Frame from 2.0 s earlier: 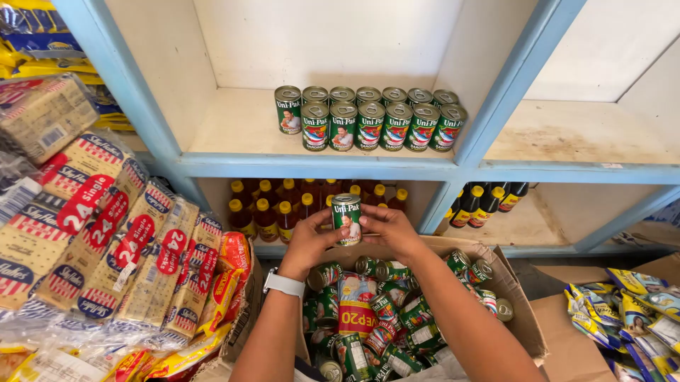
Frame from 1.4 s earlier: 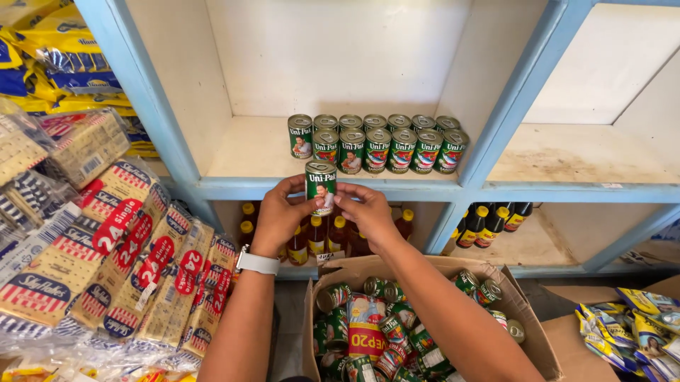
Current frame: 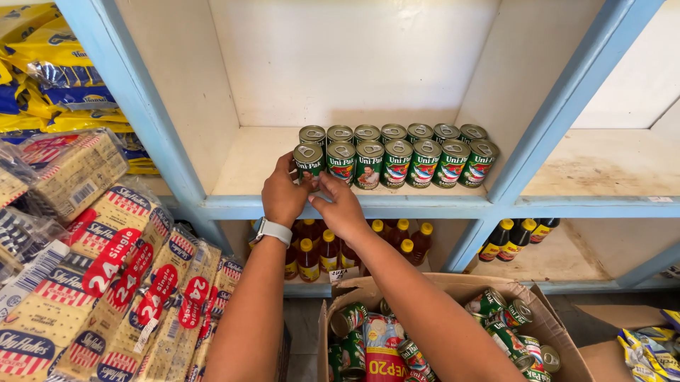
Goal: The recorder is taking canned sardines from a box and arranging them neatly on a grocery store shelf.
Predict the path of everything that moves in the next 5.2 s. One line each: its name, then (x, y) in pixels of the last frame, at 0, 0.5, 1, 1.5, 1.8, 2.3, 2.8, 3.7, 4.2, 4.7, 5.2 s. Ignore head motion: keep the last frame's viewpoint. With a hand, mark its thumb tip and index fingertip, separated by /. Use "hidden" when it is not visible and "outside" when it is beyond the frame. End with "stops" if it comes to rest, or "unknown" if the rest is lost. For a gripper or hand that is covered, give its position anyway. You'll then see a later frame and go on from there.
green Uni-Pak sardine can: (309, 162) (310, 163) (311, 162) (309, 166) (309, 166) (310, 166) (310, 166) (304, 175) (310, 168) stops
left hand: (314, 180)/(295, 154) (316, 182)/(296, 156) (317, 178)/(297, 155) (318, 185)/(301, 150) (318, 185)/(299, 151) (321, 192)/(299, 150) (321, 192)/(299, 151) (318, 204)/(286, 162) (422, 280)/(425, 270) (410, 339)/(408, 334) (416, 323)/(406, 311)
right hand: (311, 198)/(321, 171) (311, 204)/(321, 174) (312, 204)/(323, 173) (324, 204)/(330, 183) (329, 205)/(332, 181) (328, 203)/(337, 179) (331, 201)/(340, 179) (465, 256)/(459, 238) (441, 299)/(438, 287) (441, 330)/(431, 307) (428, 334)/(428, 309)

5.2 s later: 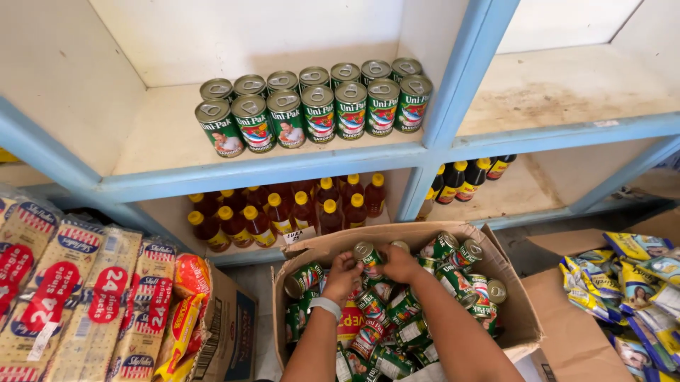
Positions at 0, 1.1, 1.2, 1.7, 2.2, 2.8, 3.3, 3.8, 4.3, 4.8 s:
green Uni-Pak sardine can: (369, 258) (298, 230) (286, 222) (213, 169) (172, 138) (167, 110) (172, 114) (177, 109) (186, 104) (187, 95)
left hand: (362, 263)/(355, 253) (296, 234)/(290, 209) (284, 228)/(278, 201) (217, 178)/(204, 155) (191, 149)/(158, 126) (184, 125)/(145, 101) (195, 135)/(158, 112) (193, 132)/(167, 114) (200, 126)/(170, 113) (204, 118)/(175, 103)
right hand: (372, 272)/(373, 249) (307, 235)/(312, 214) (296, 229)/(297, 205) (228, 187)/(230, 156) (196, 169)/(193, 125) (180, 152)/(190, 105) (193, 157)/(194, 119) (189, 173)/(189, 132) (195, 171)/(191, 135) (200, 169)/(192, 133)

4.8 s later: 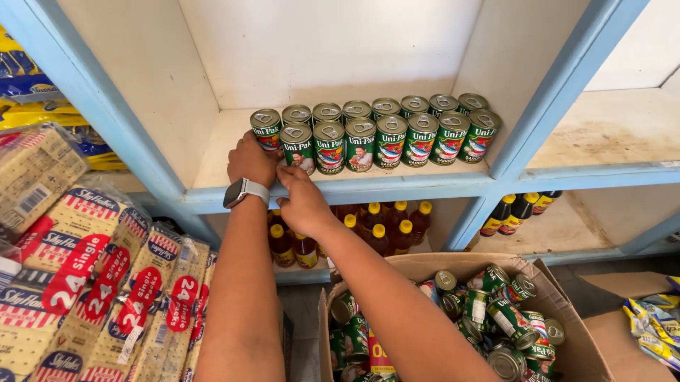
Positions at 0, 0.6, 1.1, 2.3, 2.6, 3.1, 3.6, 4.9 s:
green Uni-Pak sardine can: hidden hidden hidden outside outside (402, 328) (388, 322) (340, 252)
left hand: (281, 153)/(256, 137) (282, 153)/(260, 133) (282, 155)/(235, 119) (384, 347)/(378, 338) (386, 351)/(377, 351) (393, 315)/(384, 332) (393, 319)/(373, 312) (343, 257)/(319, 229)
right hand: (281, 202)/(276, 167) (279, 201)/(276, 167) (283, 200)/(278, 168) outside outside/(382, 380) (405, 316)/(406, 314) (403, 318)/(398, 310) (370, 255)/(359, 225)

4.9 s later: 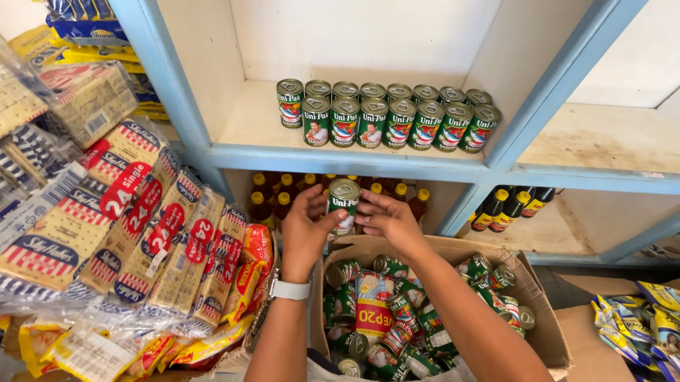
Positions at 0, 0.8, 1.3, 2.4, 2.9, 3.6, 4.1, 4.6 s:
green Uni-Pak sardine can: (342, 206) (286, 126) (282, 111) (285, 116) stops
left hand: (344, 214)/(326, 189) (291, 143)/(272, 116) (287, 130)/(267, 101) (294, 134)/(275, 113) (294, 132)/(274, 114) (294, 132)/(272, 111) (248, 78)/(274, 97) (256, 87)/(277, 96)
right hand: (367, 217)/(361, 192) (309, 162)/(305, 122) (296, 155)/(297, 113) (290, 161)/(298, 134) (292, 162)/(301, 135) (291, 161)/(301, 134) (294, 165)/(301, 139) (295, 167)/(300, 141)

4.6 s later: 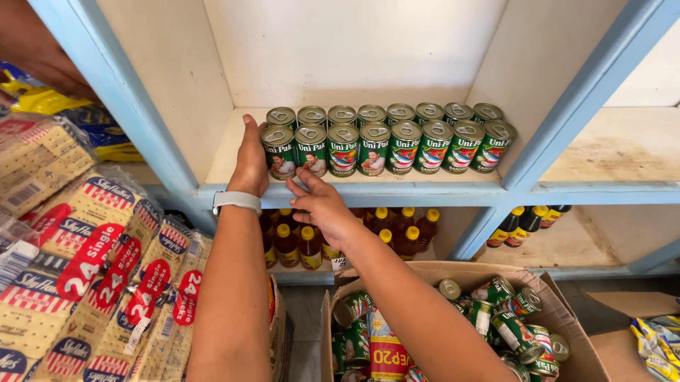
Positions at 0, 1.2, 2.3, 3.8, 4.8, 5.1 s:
green Uni-Pak sardine can: hidden (430, 329) (443, 320) (278, 165) (243, 140) (245, 143)
left hand: (246, 117)/(271, 123) (418, 350)/(407, 351) (447, 329)/(438, 326) (275, 179)/(263, 156) (243, 153)/(225, 128) (251, 161)/(228, 131)
right hand: (294, 201)/(298, 170) (446, 341)/(438, 326) (457, 326)/(448, 316) (290, 180)/(293, 158) (257, 172)/(260, 134) (264, 175)/(259, 144)

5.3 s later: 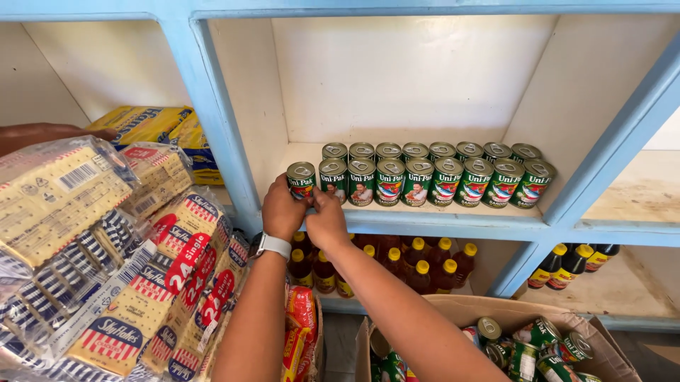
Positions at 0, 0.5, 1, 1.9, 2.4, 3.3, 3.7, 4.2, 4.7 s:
green Uni-Pak sardine can: (302, 181) (302, 179) (303, 171) (304, 163) (310, 169) stops
green Uni-Pak sardine can: hidden hidden hidden hidden hidden hidden outside outside (448, 368)
left hand: (311, 199)/(290, 175) (308, 196)/(291, 176) (313, 189)/(293, 165) (313, 180)/(293, 157) (300, 185)/(293, 165) outside outside outside/(441, 372) (449, 372)/(432, 352)
right hand: (314, 214)/(313, 185) (306, 222)/(310, 192) (304, 225)/(310, 193) (308, 228)/(312, 193) (387, 303)/(376, 268) outside outside outside (456, 379)/(460, 370)

